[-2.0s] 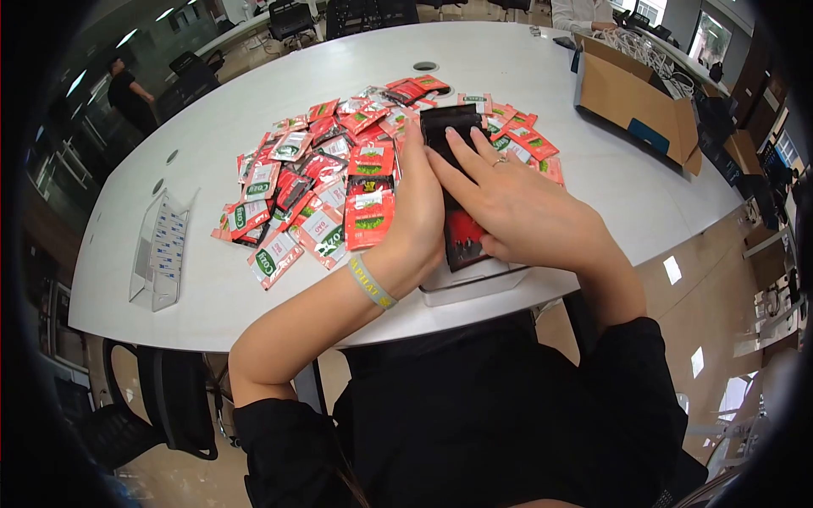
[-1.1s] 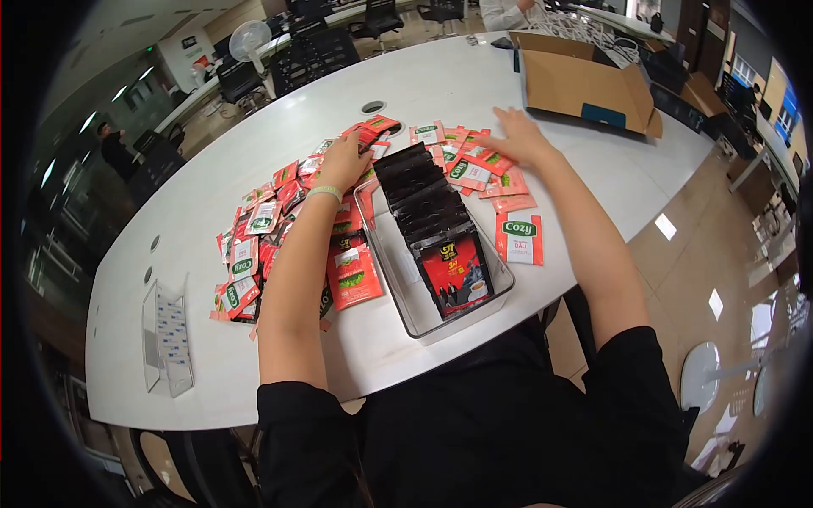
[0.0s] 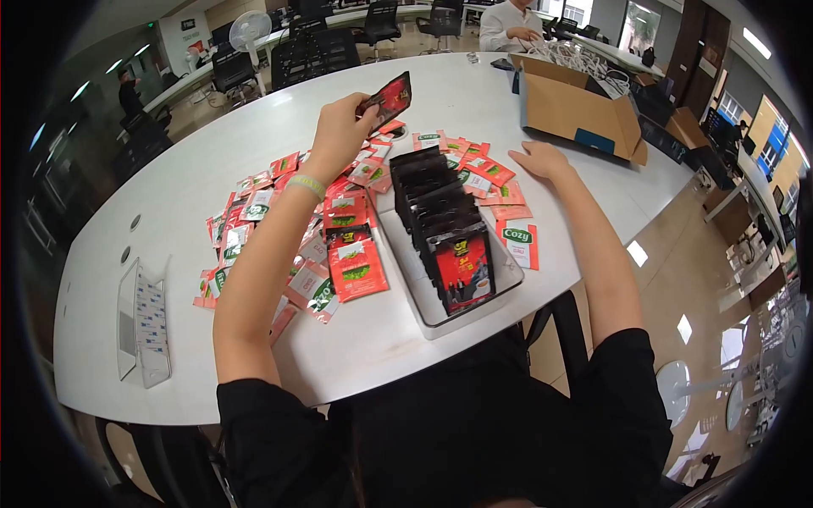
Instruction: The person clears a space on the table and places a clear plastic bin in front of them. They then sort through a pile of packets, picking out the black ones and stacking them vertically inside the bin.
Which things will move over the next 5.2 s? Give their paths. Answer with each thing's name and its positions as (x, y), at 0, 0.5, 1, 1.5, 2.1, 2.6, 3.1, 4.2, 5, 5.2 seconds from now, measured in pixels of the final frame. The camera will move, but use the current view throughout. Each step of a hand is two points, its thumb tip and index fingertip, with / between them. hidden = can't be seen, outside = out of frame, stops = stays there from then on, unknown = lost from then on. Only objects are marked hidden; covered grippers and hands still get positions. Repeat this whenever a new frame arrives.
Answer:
black and red G7 coffee packet: (387, 100) (509, 123) (519, 207) (483, 260) (472, 272) (472, 272) (472, 272) (472, 272) hidden hidden
black and red G7 coffee packet: (347, 236) (347, 236) (347, 236) (349, 237) (352, 237) (346, 223) (364, 210) (465, 232) (473, 271) (480, 276)
left hand: (375, 108)/(371, 105) (484, 159)/(475, 139) (354, 201)/(349, 185) (362, 239)/(333, 213) (364, 239)/(329, 210) (340, 221)/(318, 218) (350, 195)/(333, 192) (467, 259)/(453, 255) (439, 230)/(426, 193) (449, 238)/(422, 183)
right hand: (508, 156)/(523, 145) (509, 129)/(503, 108) (516, 192)/(511, 159) (485, 248)/(466, 224) (474, 219)/(456, 188) (476, 200)/(464, 178) (471, 225)/(460, 193) (484, 235)/(471, 215) (484, 245)/(476, 235) (493, 274)/(486, 259)

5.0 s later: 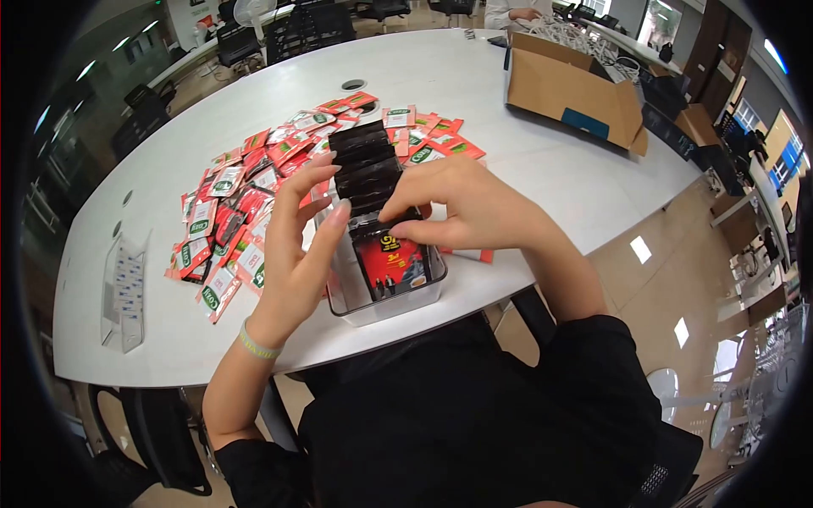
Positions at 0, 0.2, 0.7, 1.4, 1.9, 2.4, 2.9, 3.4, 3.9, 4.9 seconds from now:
black and red G7 coffee packet: (390, 260) (386, 268) (382, 247) (384, 242) (386, 246) (401, 235) (390, 238) (381, 235) (384, 263) (384, 263)
black and red G7 coffee packet: (229, 226) (229, 226) (229, 226) (229, 226) (229, 226) (229, 226) (225, 215) (220, 201) (214, 182) (389, 213)
left hand: (341, 214)/(334, 174) (343, 224)/(325, 164) (308, 164)/(343, 165) (329, 157)/(376, 154) (333, 153)/(373, 153) (337, 150)/(334, 161) (247, 212)/(243, 188) (234, 219)/(231, 212) (188, 172)/(185, 143) (370, 303)/(365, 272)
right hand: (401, 232)/(394, 220) (397, 267)/(393, 249) (371, 329)/(381, 293) (357, 351)/(443, 288) (386, 355)/(450, 278) (389, 356)/(398, 289) (394, 345)/(395, 262) (376, 354)/(371, 265) (353, 201)/(342, 160) (432, 172)/(418, 142)

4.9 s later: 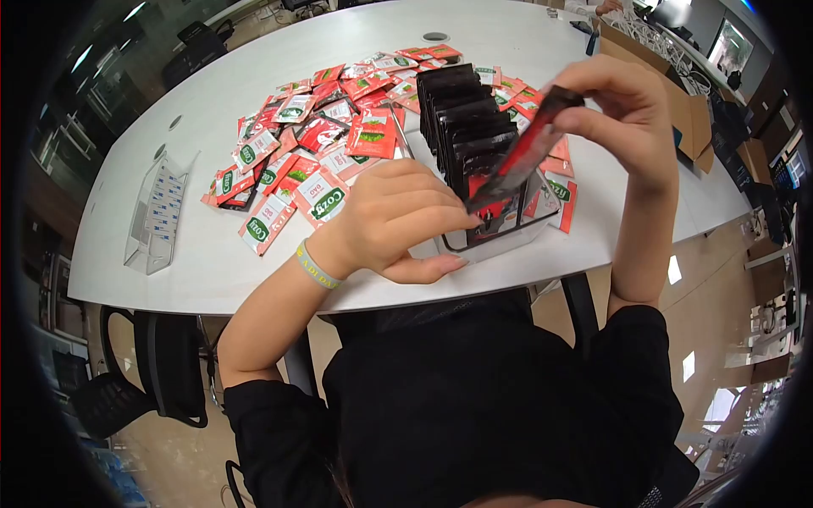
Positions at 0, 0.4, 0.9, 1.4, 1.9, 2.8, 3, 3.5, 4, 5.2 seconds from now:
black and red G7 coffee packet: (523, 150) (500, 198) (506, 197) (491, 206) stops
black and red G7 coffee packet: (238, 198) (238, 198) (238, 198) (238, 198) (238, 198) (235, 162) (235, 154) (234, 134) (255, 118) (436, 113)
left hand: (460, 248)/(460, 214) (476, 271)/(460, 239) (484, 274)/(463, 240) (454, 265)/(423, 239) (274, 162)/(241, 159) (250, 181)/(236, 178) (244, 170)/(242, 165) (238, 99)/(236, 119) (244, 77)/(267, 76) (347, 93)/(421, 129)
right hand: (557, 124)/(549, 91) (512, 194)/(507, 162) (518, 195)/(502, 144) (488, 88)/(484, 57) (466, 124)/(465, 67) (497, 196)/(519, 155) (491, 169)/(514, 138) (485, 136)/(506, 117) (479, 139)/(496, 117) (498, 72)/(488, 92)

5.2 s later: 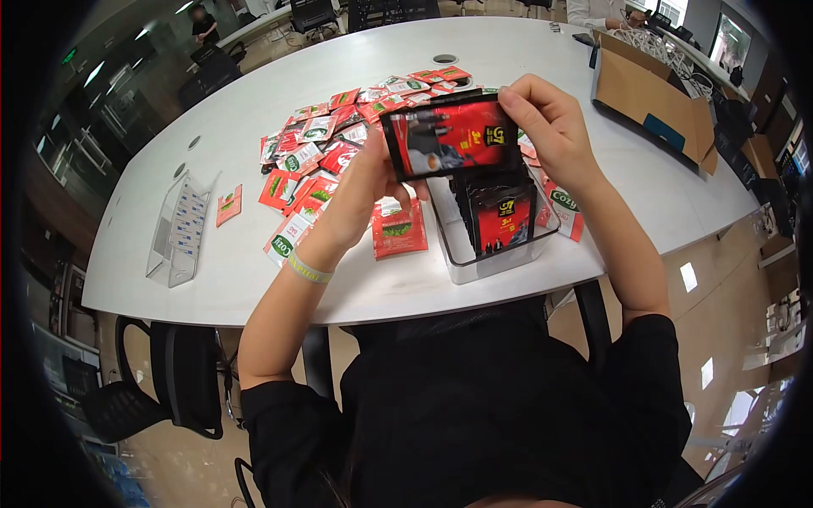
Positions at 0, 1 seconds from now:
black and red G7 coffee packet: (451, 137) (522, 219)
left hand: (370, 120)/(437, 151) (459, 217)/(457, 210)
right hand: (503, 96)/(496, 115) (497, 208)/(494, 203)

